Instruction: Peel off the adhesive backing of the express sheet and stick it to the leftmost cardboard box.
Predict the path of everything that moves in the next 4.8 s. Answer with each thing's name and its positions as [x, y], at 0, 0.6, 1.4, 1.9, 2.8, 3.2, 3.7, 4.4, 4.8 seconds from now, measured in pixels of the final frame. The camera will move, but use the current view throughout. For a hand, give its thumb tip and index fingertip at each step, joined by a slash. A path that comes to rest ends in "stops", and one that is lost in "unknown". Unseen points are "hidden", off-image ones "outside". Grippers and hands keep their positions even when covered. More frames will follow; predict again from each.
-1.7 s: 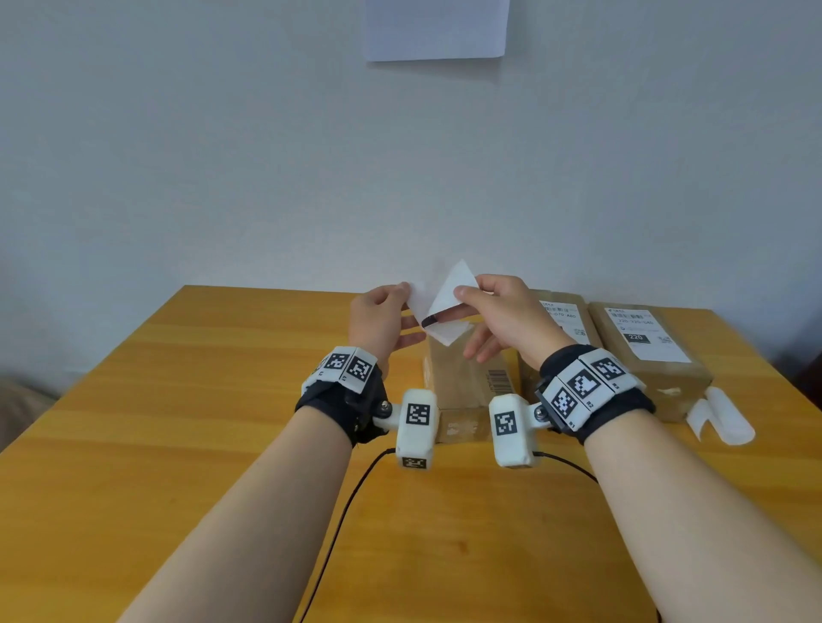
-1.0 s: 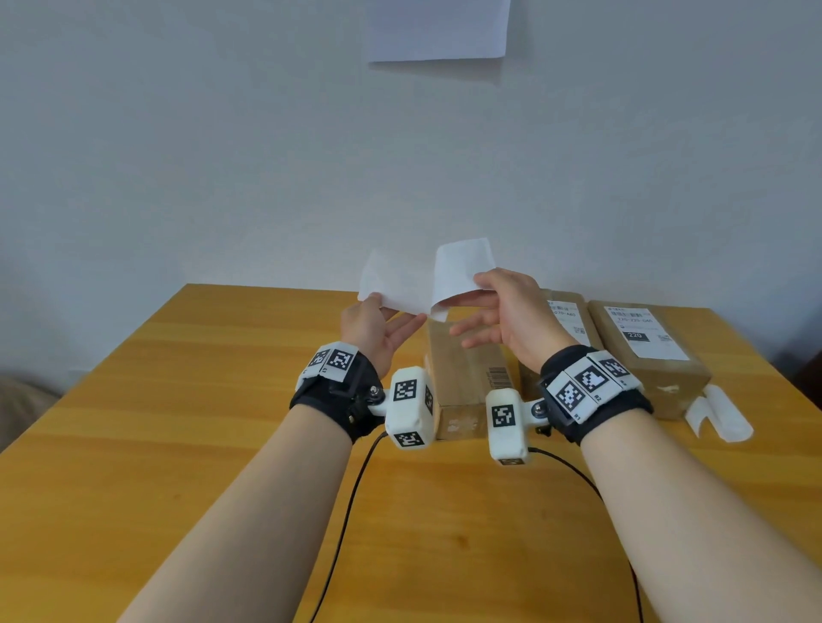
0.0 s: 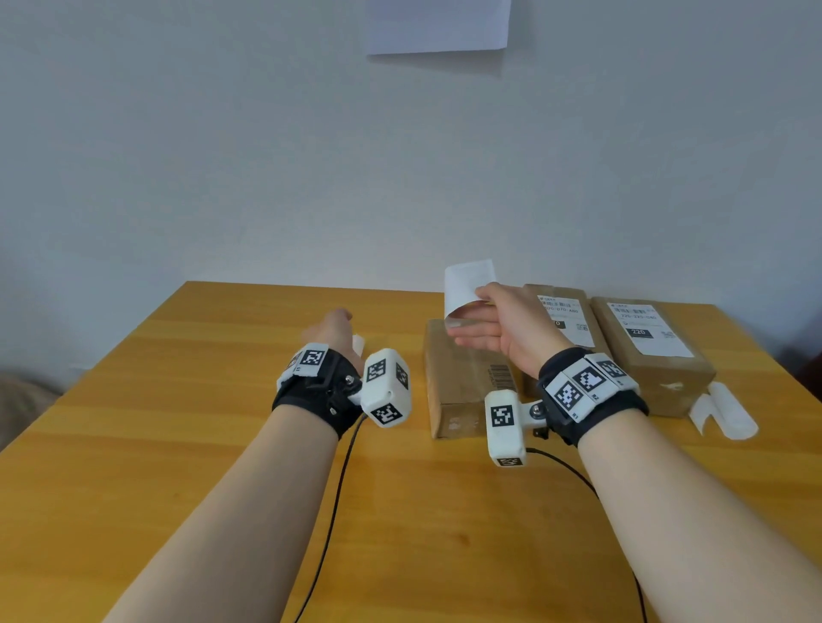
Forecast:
white printed shipping label: [469, 285] [487, 291] [464, 304] [470, 328] [465, 348] [468, 350] [467, 351] [466, 350] [468, 344]
translucent white backing paper: [357, 344] [331, 354] stops
left hand: [350, 319]/[347, 322] [470, 310]/[472, 293] [443, 278]/[448, 298] [452, 295]/[439, 298] [451, 321]/[437, 321] [454, 324]/[441, 325] [453, 325]/[440, 327] [453, 336]/[432, 322] [468, 340]/[449, 344]
right hand: [479, 292]/[474, 296] [482, 282]/[471, 298] [487, 342]/[487, 339] [494, 356]/[497, 379] [483, 372]/[495, 393] [485, 375]/[496, 395] [486, 377]/[496, 395] [484, 376]/[508, 380] [469, 364]/[496, 344]

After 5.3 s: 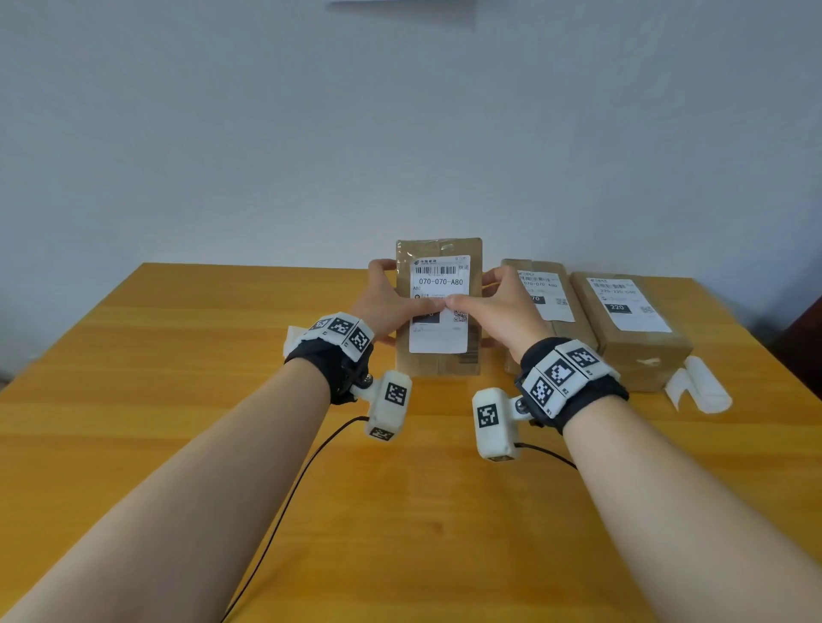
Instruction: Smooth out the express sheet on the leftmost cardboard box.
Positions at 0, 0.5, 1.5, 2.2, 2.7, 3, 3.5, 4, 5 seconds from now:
white printed shipping label: [439, 304] [428, 289] [454, 262] [461, 258] [470, 261] [469, 267] [425, 270] [448, 273] [474, 267]
brown cardboard box with white lettering: [439, 307] [425, 290] [433, 262] [440, 255] [447, 256] [448, 263] [403, 273] [431, 278] [453, 268]
left hand: [442, 303]/[394, 268] [426, 268]/[379, 256] [446, 261]/[395, 238] [450, 251]/[401, 227] [450, 257]/[404, 230] [449, 263]/[406, 234] [412, 260]/[368, 247] [429, 257]/[375, 238] [468, 261]/[416, 234]
right hand: [449, 297]/[479, 278] [438, 275]/[466, 262] [485, 199]/[483, 225] [489, 187]/[500, 211] [523, 188]/[508, 225] [541, 192]/[512, 237] [471, 251]/[453, 251] [482, 218]/[480, 225] [515, 190]/[513, 216]

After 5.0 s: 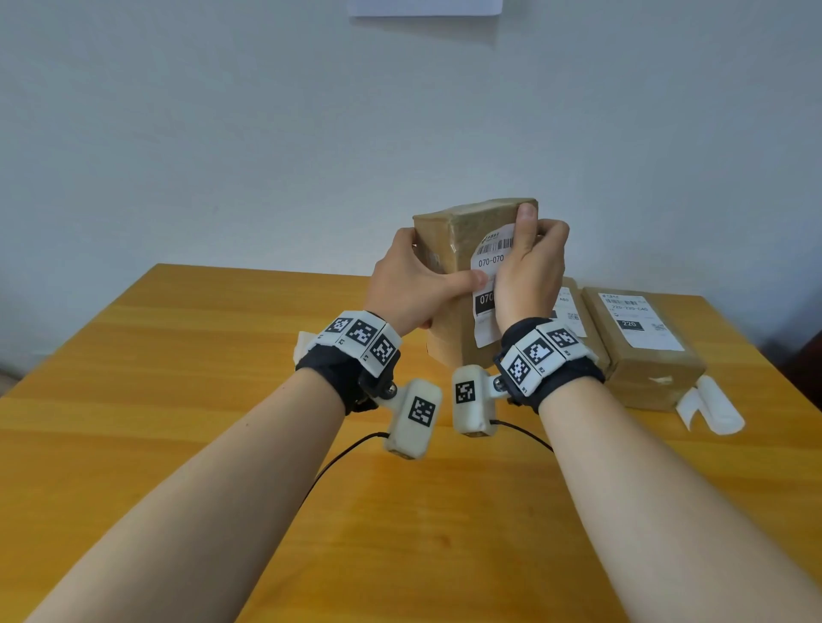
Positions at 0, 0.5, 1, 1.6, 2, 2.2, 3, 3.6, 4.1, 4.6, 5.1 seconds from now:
white printed shipping label: [489, 280] [496, 283] [482, 288] [481, 286] [483, 292] [482, 296] [485, 287] [483, 294] [486, 303] [484, 299] [461, 281]
brown cardboard box with white lettering: [470, 280] [477, 278] [465, 286] [467, 290] [471, 294] [471, 296] [469, 290] [468, 294] [470, 294] [469, 290] [451, 283]
left hand: [484, 273]/[432, 245] [482, 278]/[434, 240] [466, 278]/[424, 246] [482, 276]/[429, 246] [477, 281]/[435, 245] [473, 286]/[433, 245] [472, 276]/[430, 245] [484, 282]/[435, 251] [481, 291]/[440, 240] [468, 290]/[429, 238] [441, 266]/[411, 238]
right hand: [533, 205]/[529, 231] [563, 207]/[534, 239] [562, 209]/[522, 234] [523, 198]/[518, 225] [523, 201]/[527, 233] [534, 197]/[523, 237] [534, 199]/[522, 231] [522, 199]/[531, 226] [563, 202]/[542, 239] [578, 203]/[533, 238] [508, 207]/[469, 246]

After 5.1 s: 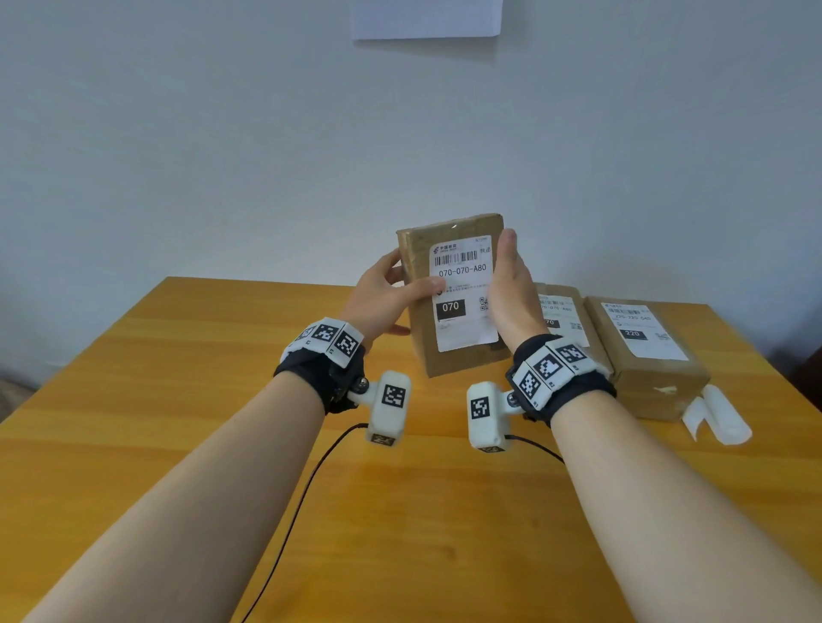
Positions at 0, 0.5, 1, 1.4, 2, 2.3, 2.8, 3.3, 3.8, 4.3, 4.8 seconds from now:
white printed shipping label: [464, 293] [426, 288] [416, 293] [414, 290] [408, 297] [412, 300] [420, 296] [407, 295] [444, 293] [447, 288] [443, 277]
brown cardboard box with white lettering: [453, 294] [433, 290] [428, 294] [428, 294] [425, 301] [428, 304] [433, 299] [427, 297] [444, 296] [434, 290] [428, 278]
left hand: [443, 279]/[414, 251] [401, 217]/[387, 225] [380, 204]/[375, 230] [380, 199]/[369, 231] [355, 197]/[363, 247] [348, 195]/[376, 240] [405, 207]/[381, 235] [370, 196]/[360, 238] [417, 225]/[423, 266] [440, 277]/[397, 275] [435, 274]/[386, 271]
right hand: [508, 221]/[471, 258] [445, 256]/[468, 261] [425, 265]/[454, 253] [422, 265]/[456, 250] [423, 276]/[457, 256] [433, 277]/[462, 260] [429, 269]/[465, 254] [415, 277]/[452, 251] [471, 266]/[468, 254] [479, 246]/[470, 272] [473, 238]/[461, 261]

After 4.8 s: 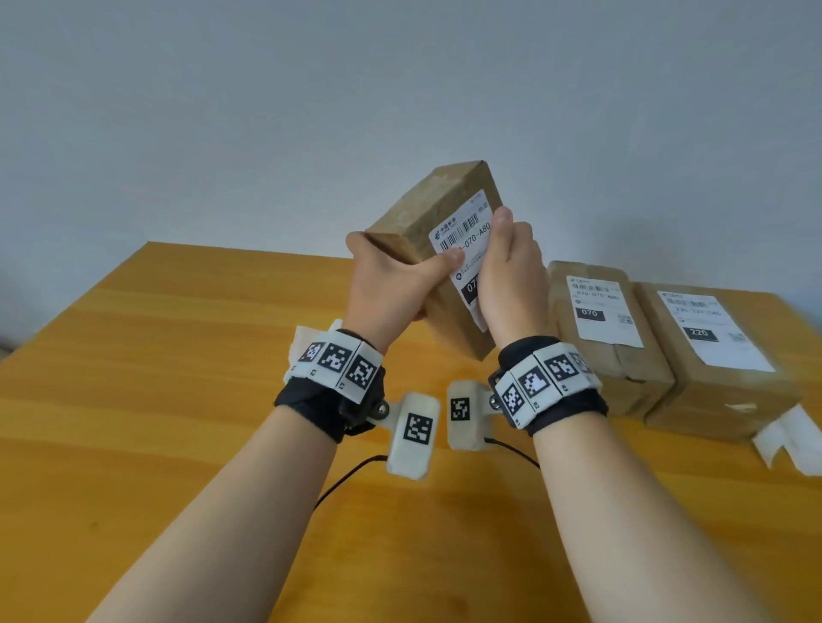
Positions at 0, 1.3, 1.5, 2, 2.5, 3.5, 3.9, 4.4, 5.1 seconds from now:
white printed shipping label: [465, 256] [441, 253] [447, 258] [469, 260] [449, 236] [463, 249] [496, 261] [519, 272] [507, 280]
brown cardboard box with white lettering: [446, 256] [429, 248] [433, 251] [453, 251] [439, 229] [460, 239] [486, 242] [509, 241] [501, 247]
left hand: [455, 252]/[393, 245] [423, 251]/[377, 235] [435, 256]/[386, 237] [457, 264]/[404, 237] [429, 243]/[384, 223] [431, 255]/[384, 230] [463, 280]/[438, 236] [476, 305]/[461, 260] [457, 312]/[454, 244]
right hand: [508, 205]/[488, 234] [519, 230]/[502, 240] [500, 218]/[487, 239] [517, 204]/[518, 240] [560, 214]/[526, 240] [526, 209]/[543, 208] [561, 207]/[575, 221] [595, 217]/[600, 224] unknown

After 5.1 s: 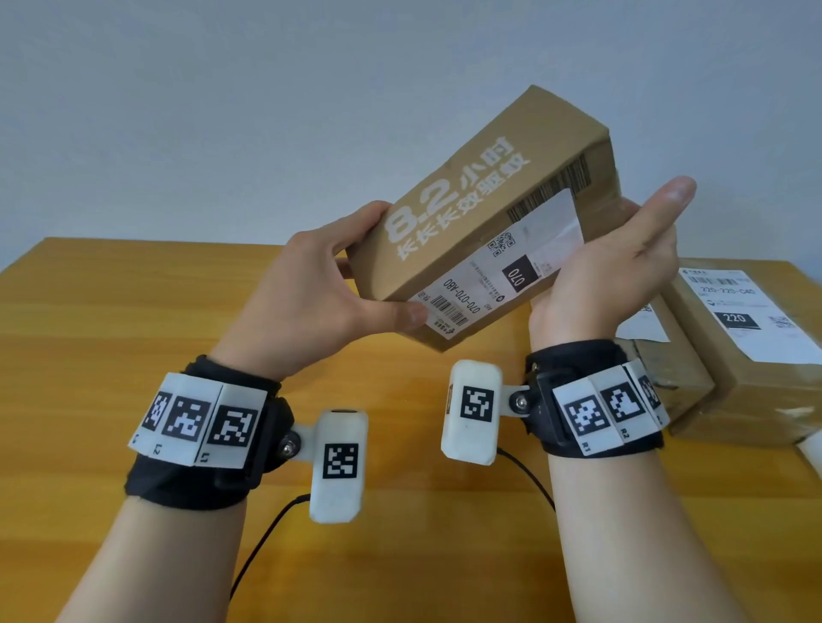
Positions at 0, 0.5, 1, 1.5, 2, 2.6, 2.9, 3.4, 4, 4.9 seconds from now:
white printed shipping label: [498, 266] [450, 251] [412, 259] [434, 257] [438, 258] [451, 248] [456, 252] [415, 246] [397, 251] [401, 262]
brown cardboard box with white lettering: [488, 218] [441, 204] [398, 237] [417, 240] [418, 243] [432, 226] [435, 228] [397, 217] [389, 233] [396, 239]
left hand: [431, 314]/[421, 218] [414, 294]/[375, 204] [401, 238]/[356, 207] [416, 232]/[370, 215] [420, 241]/[386, 216] [424, 253]/[394, 210] [419, 254]/[393, 205] [394, 220]/[363, 182] [369, 208]/[363, 194] [371, 216]/[364, 200]

